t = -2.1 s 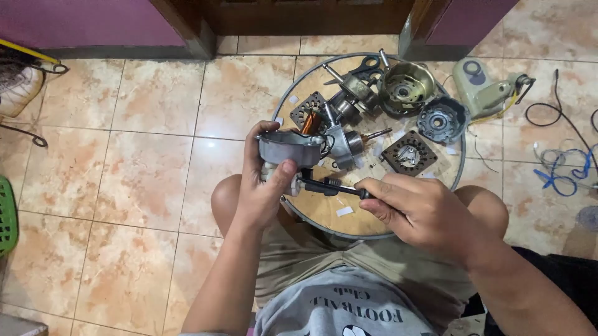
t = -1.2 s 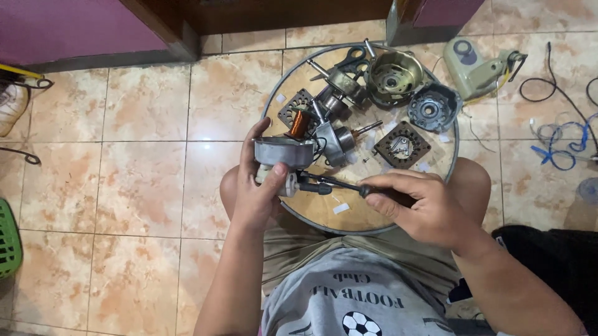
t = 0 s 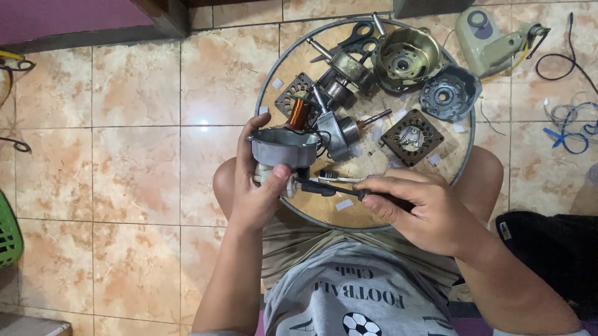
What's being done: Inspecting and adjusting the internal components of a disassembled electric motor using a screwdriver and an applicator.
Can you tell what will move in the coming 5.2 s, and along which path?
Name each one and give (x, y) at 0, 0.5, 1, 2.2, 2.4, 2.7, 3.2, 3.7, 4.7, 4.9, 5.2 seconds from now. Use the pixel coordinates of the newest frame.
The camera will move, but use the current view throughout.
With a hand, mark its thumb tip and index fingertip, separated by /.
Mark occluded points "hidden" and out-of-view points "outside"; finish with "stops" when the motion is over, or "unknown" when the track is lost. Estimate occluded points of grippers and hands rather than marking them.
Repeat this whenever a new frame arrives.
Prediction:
screwdriver with dark brown handle: (363, 194) (360, 186) (375, 188) (368, 195) (367, 193) (368, 192) (368, 193) (366, 196) (364, 203) (363, 205) (360, 206)
left hand: (288, 170)/(265, 116) (289, 165)/(268, 120) (280, 170)/(268, 116) (291, 179)/(261, 113) (292, 179)/(260, 114) (293, 179)/(260, 113) (295, 178)/(262, 113) (302, 186)/(261, 112) (300, 197)/(258, 111) (300, 196)/(255, 111) (301, 197)/(252, 113)
right hand: (368, 197)/(358, 186) (361, 197)/(357, 181) (379, 199)/(368, 175) (376, 207)/(365, 187) (375, 206)/(367, 186) (376, 205)/(366, 186) (376, 206)/(368, 188) (370, 193)/(358, 189) (377, 202)/(363, 207) stops

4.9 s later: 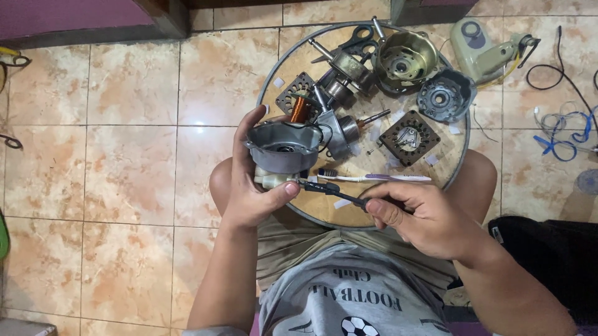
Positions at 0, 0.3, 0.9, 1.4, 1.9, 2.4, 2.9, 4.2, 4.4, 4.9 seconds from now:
silver motor housing with plastic gearbox: (282, 158) (279, 158) (279, 153) (275, 155) (305, 154) (317, 157) (319, 156) (287, 168) (283, 164) (301, 149)
screwdriver with dark brown handle: (362, 203) (358, 204) (373, 184) (361, 196) (366, 195) (365, 187) (365, 185) (386, 145) (408, 149) (359, 193)
left hand: (300, 191)/(258, 108) (301, 193)/(255, 110) (281, 176)/(260, 108) (285, 187)/(249, 105) (314, 186)/(275, 109) (335, 190)/(293, 114) (336, 187)/(294, 114) (268, 178)/(279, 121) (247, 171)/(283, 121) (288, 170)/(270, 124)
right hand: (376, 199)/(361, 205) (374, 201)/(361, 207) (374, 189)/(370, 169) (367, 204)/(355, 188) (345, 191)/(340, 177) (353, 190)/(346, 180) (354, 189)/(347, 181) (385, 157)/(387, 137) (389, 160)/(390, 145) (326, 195)/(346, 162)

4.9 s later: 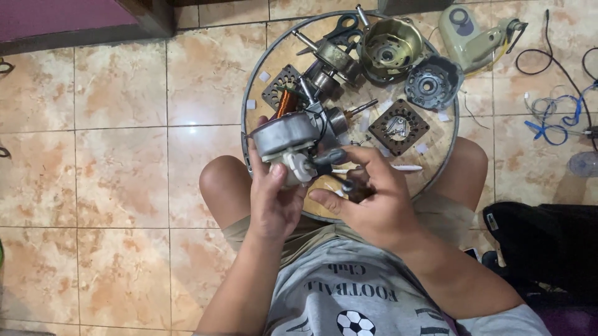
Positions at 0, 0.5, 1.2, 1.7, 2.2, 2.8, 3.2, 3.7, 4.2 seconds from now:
silver motor housing with plastic gearbox: (288, 144) (296, 154) (303, 157) (304, 157) (303, 160) (303, 151) (312, 153) (305, 151) (319, 151)
screwdriver with dark brown handle: (348, 186) (368, 172) (363, 192) (367, 191) (364, 192) (369, 198) (347, 200) (420, 175) (380, 166)
left hand: (275, 166)/(256, 120) (293, 176)/(263, 120) (294, 178)/(275, 115) (297, 181)/(271, 116) (304, 187)/(267, 118) (296, 185)/(294, 124) (306, 200)/(282, 120) (291, 188)/(279, 127) (280, 165)/(288, 127)
right hand: (315, 190)/(333, 155) (323, 192)/(337, 160) (322, 198)/(335, 169) (327, 198)/(337, 170) (321, 201)/(334, 173) (334, 191)/(341, 164) (325, 195)/(321, 172) (366, 173)/(385, 142) (337, 168)/(352, 146)

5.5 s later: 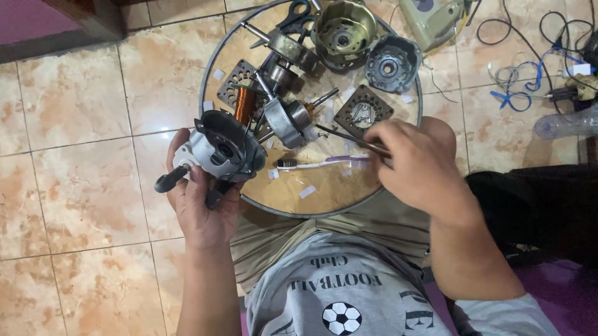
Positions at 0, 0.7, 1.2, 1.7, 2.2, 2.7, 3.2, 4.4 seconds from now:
silver motor housing with plastic gearbox: (221, 151) (234, 151) (240, 146) (253, 145) (257, 148) (257, 138) (258, 141) (261, 142)
screwdriver with dark brown handle: (366, 146) (325, 146) stops
white and purple toothbrush: (332, 161) (308, 167) (335, 126) (298, 165) (306, 156) (304, 167) (292, 183) (321, 152)
left hand: (188, 168)/(177, 132) (208, 166)/(198, 131) (224, 168)/(201, 139) (268, 179)/(212, 148) (270, 183)/(222, 149) (266, 165)/(213, 142) (260, 165)/(226, 149) (254, 183)/(226, 122)
right hand: (376, 158)/(369, 135) (321, 165)/(328, 165) (360, 145)/(350, 140) (329, 161)/(331, 153) (344, 156)/(345, 143) (344, 172)/(334, 154) (324, 183)/(326, 173) (355, 149)/(360, 140)

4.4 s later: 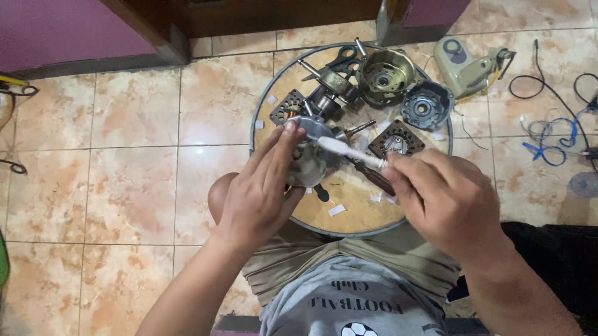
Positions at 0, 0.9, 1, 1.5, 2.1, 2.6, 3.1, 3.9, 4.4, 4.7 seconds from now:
silver motor housing with plastic gearbox: (312, 149) (325, 149) (310, 145) (264, 129) (278, 134) (266, 133) (265, 132) (326, 145) (323, 151) (308, 145)
white and purple toothbrush: (368, 159) (356, 163) (363, 178) (374, 156) (338, 165) (353, 142) (343, 167) (364, 145) (360, 135) (349, 156)
left hand: (298, 187)/(290, 127) (318, 177)/(303, 145) (303, 170)/(284, 139) (254, 153)/(243, 123) (252, 148)/(274, 140) (236, 149)/(266, 140) (238, 149)/(273, 136) (285, 155)/(287, 150) (335, 190)/(296, 135) (318, 182)/(272, 125)
right hand: (393, 166)/(399, 158) (378, 177)/(382, 163) (383, 192)/(386, 180) (382, 170)/(389, 162) (352, 169)/(346, 160) (367, 148)/(365, 140) (366, 174)/(356, 163) (322, 193)/(343, 137) (369, 158)/(329, 146) (360, 154)/(328, 142)

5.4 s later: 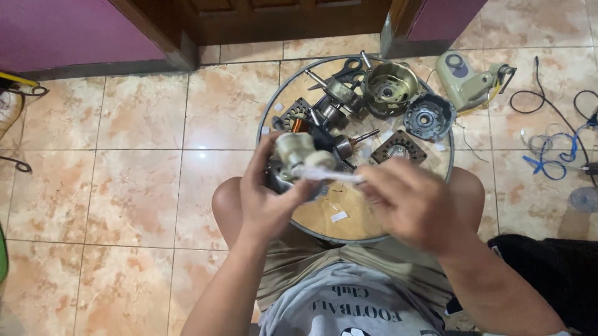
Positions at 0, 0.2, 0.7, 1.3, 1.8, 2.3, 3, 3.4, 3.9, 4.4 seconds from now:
silver motor housing with plastic gearbox: (299, 162) (290, 163) (299, 175) (310, 177) (293, 164) (299, 179) (298, 185) (293, 181) (280, 166) (275, 152)
white and purple toothbrush: (344, 176) (359, 165) (357, 167) (343, 191) (353, 191) (363, 173) (348, 180) (358, 174) (329, 178) (331, 170)
left hand: (323, 180)/(287, 130) (326, 181)/(282, 132) (316, 186)/(297, 144) (323, 191)/(316, 155) (309, 182)/(293, 152) (314, 189)/(291, 169) (315, 198)/(280, 174) (311, 197)/(274, 154) (254, 157)/(258, 142) (230, 142)/(274, 132)
right hand: (362, 185)/(356, 171) (383, 165)/(388, 160) (379, 177)/(378, 166) (357, 201)/(358, 187) (366, 197)/(365, 190) (375, 187)/(369, 179) (364, 190)/(356, 181) (371, 186)/(369, 174) (350, 183)/(344, 172) (344, 181)/(348, 173)

